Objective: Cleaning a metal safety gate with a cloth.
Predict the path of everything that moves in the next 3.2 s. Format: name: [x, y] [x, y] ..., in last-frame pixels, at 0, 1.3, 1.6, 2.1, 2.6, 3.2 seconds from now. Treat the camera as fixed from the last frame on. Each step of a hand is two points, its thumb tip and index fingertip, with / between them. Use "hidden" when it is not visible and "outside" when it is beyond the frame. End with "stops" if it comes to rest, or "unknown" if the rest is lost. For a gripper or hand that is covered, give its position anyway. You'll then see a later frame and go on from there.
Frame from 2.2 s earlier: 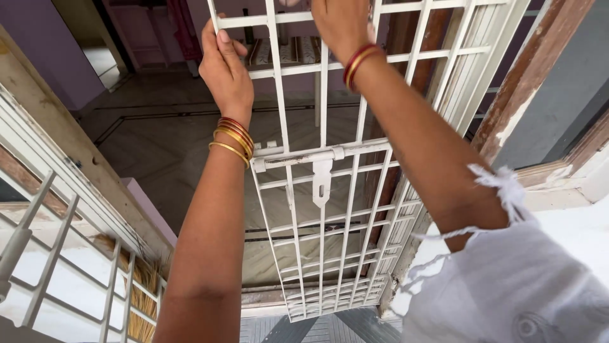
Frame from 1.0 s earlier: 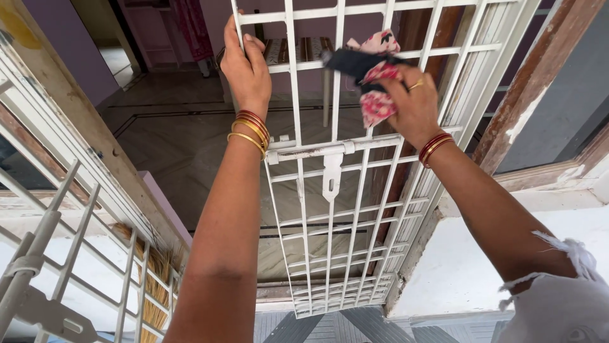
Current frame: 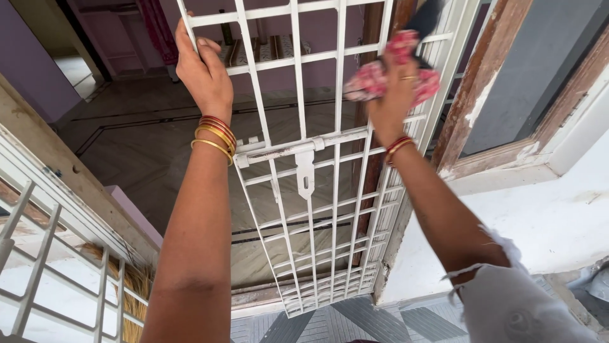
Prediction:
pink floral cloth with black edge: [398, 67] [328, 138] [329, 175] [345, 143] [407, 79] [392, 129]
white metal grille gate with sliding bolt: [322, 148] [311, 148] [308, 148] [312, 146] [315, 143] [310, 141]
left hand: [198, 39]/[186, 10] [195, 40]/[200, 36] [198, 43]/[203, 47] [197, 39]/[202, 43] [185, 35]/[169, 7] [190, 33]/[195, 33]
right hand: [375, 92]/[386, 51] [302, 164]/[293, 130] [330, 189]/[329, 157] [339, 161]/[343, 124] [388, 90]/[415, 48] [385, 139]/[398, 104]

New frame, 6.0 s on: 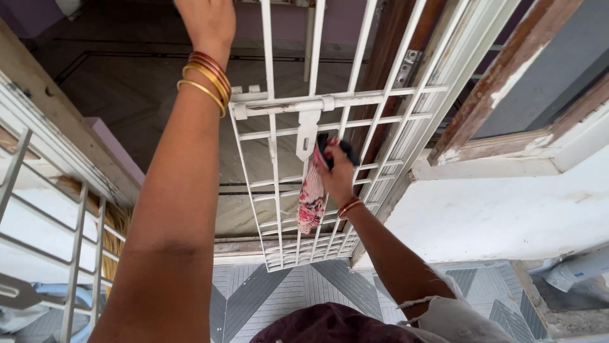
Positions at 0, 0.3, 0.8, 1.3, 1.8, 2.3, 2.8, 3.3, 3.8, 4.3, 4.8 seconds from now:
pink floral cloth with black edge: [319, 181] [366, 99] [344, 109] [326, 166] [340, 172] [356, 173] [242, 224] [181, 191] [223, 218] [461, 127] [585, 90]
white metal grille gate with sliding bolt: hidden [327, 104] [321, 111] [319, 133] [322, 154] [342, 150] [314, 143] [315, 166] [359, 231] [540, 256] [563, 240]
right hand: [320, 161]/[326, 150] [378, 69]/[389, 52] [338, 111]/[335, 103] [311, 161]/[305, 140] [318, 184]/[314, 170] [356, 180]/[355, 158] [289, 228]/[256, 165] [250, 109]/[282, 62] [411, 195]/[383, 148] [581, 309]/[569, 241] outside/[550, 300]

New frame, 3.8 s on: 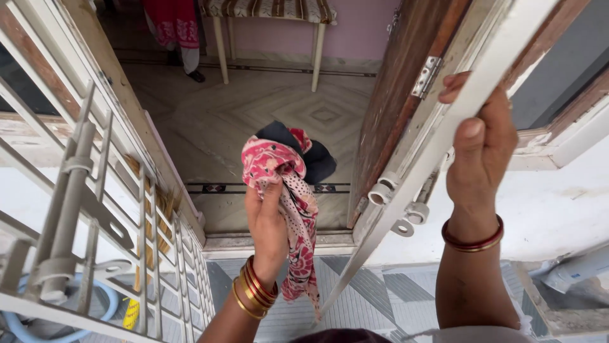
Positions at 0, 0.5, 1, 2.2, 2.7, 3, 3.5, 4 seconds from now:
pink floral cloth with black edge: [287, 181] [491, 100] [587, 73] [499, 94] [497, 105] [491, 130] [484, 141] [468, 191]
white metal grille gate with sliding bolt: [423, 167] [563, 191] [578, 192] [548, 177] [551, 175] [548, 176] [543, 177] [534, 173]
left hand: [275, 176]/[283, 161] [481, 111]/[474, 82] [584, 85]/[578, 54] [508, 38]/[524, 13] [522, 102]/[524, 86] [488, 132]/[503, 114] [472, 158]/[488, 146] [482, 218]/[482, 210]
right hand: [474, 123]/[439, 105] [599, 225]/[585, 180] outside/[570, 245] outside/[581, 252] outside/[582, 255] outside/[581, 252] outside/[576, 250] outside/[574, 247]

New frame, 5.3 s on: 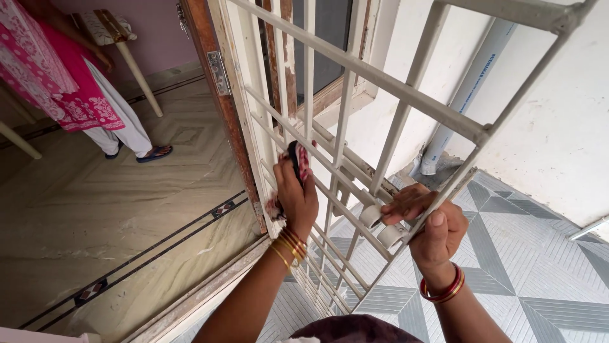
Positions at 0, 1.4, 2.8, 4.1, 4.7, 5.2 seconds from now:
pink floral cloth with black edge: [297, 170] [316, 230] [316, 267] [323, 263] [381, 269] [363, 288]
white metal grille gate with sliding bolt: [347, 167] [327, 173] [301, 177] [293, 180] [338, 182] [361, 164]
left hand: [307, 170]/[297, 157] [310, 212]/[307, 195] [329, 262]/[322, 244] [334, 267]/[333, 254] [395, 277]/[382, 265] [368, 302]/[355, 294]
right hand: [439, 212]/[408, 217] [438, 212]/[407, 213] [436, 209]/[406, 213] [426, 212]/[400, 218] [451, 218]/[418, 219] [447, 216]/[414, 216]

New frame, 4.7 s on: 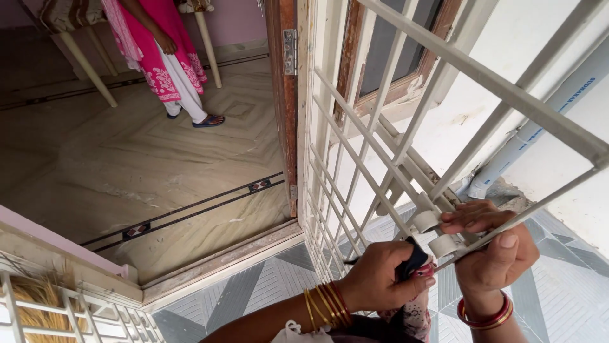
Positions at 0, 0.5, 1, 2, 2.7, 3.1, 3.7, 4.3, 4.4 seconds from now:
pink floral cloth with black edge: [415, 274] [387, 291] [488, 288] [472, 229] [450, 259] [404, 280] [355, 287] [329, 293] [347, 287]
white metal grille gate with sliding bolt: [398, 171] [427, 158] [439, 167] [421, 161] [419, 164] [424, 175] [394, 156] [408, 149] [400, 162]
left hand: [429, 285]/[417, 271] [390, 306]/[377, 295] [477, 342]/[479, 288] [430, 160]/[435, 168] [426, 156]/[439, 166] [431, 160]/[442, 170] [379, 164]/[392, 165] [384, 204]/[375, 159] [372, 204]/[353, 149]

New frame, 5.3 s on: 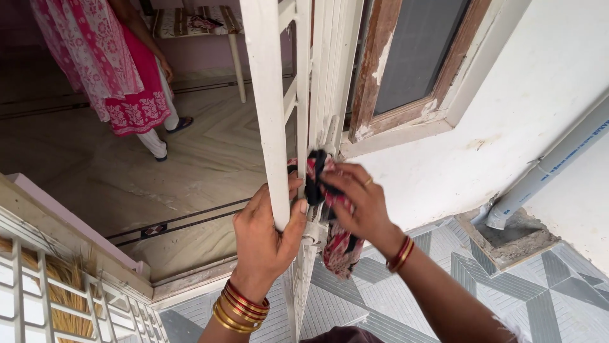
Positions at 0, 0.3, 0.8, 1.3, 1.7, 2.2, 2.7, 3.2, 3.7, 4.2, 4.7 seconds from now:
pink floral cloth with black edge: [328, 200] [345, 171] [328, 156] [296, 187] [306, 186] [320, 200] [332, 249] [316, 257] [326, 237] [339, 198] [350, 223]
left hand: [302, 200]/[295, 178] [292, 207]/[288, 186] [270, 183]/[271, 177] [259, 168]/[265, 169] [260, 170]/[264, 171] [275, 181]/[272, 180] [279, 184]/[279, 184] [278, 187]/[278, 188] [279, 188]/[276, 189] [276, 190]/[270, 181] [278, 190]/[271, 181]
right hand: [338, 186]/[330, 166] [346, 139]/[343, 116] [334, 148]/[322, 126] [301, 197]/[283, 185] [322, 182]/[317, 154] [323, 190]/[330, 161] [328, 211]/[325, 200] [320, 238]/[321, 225] [320, 228]/[320, 207] [313, 192]/[327, 166] [342, 195]/[333, 184]

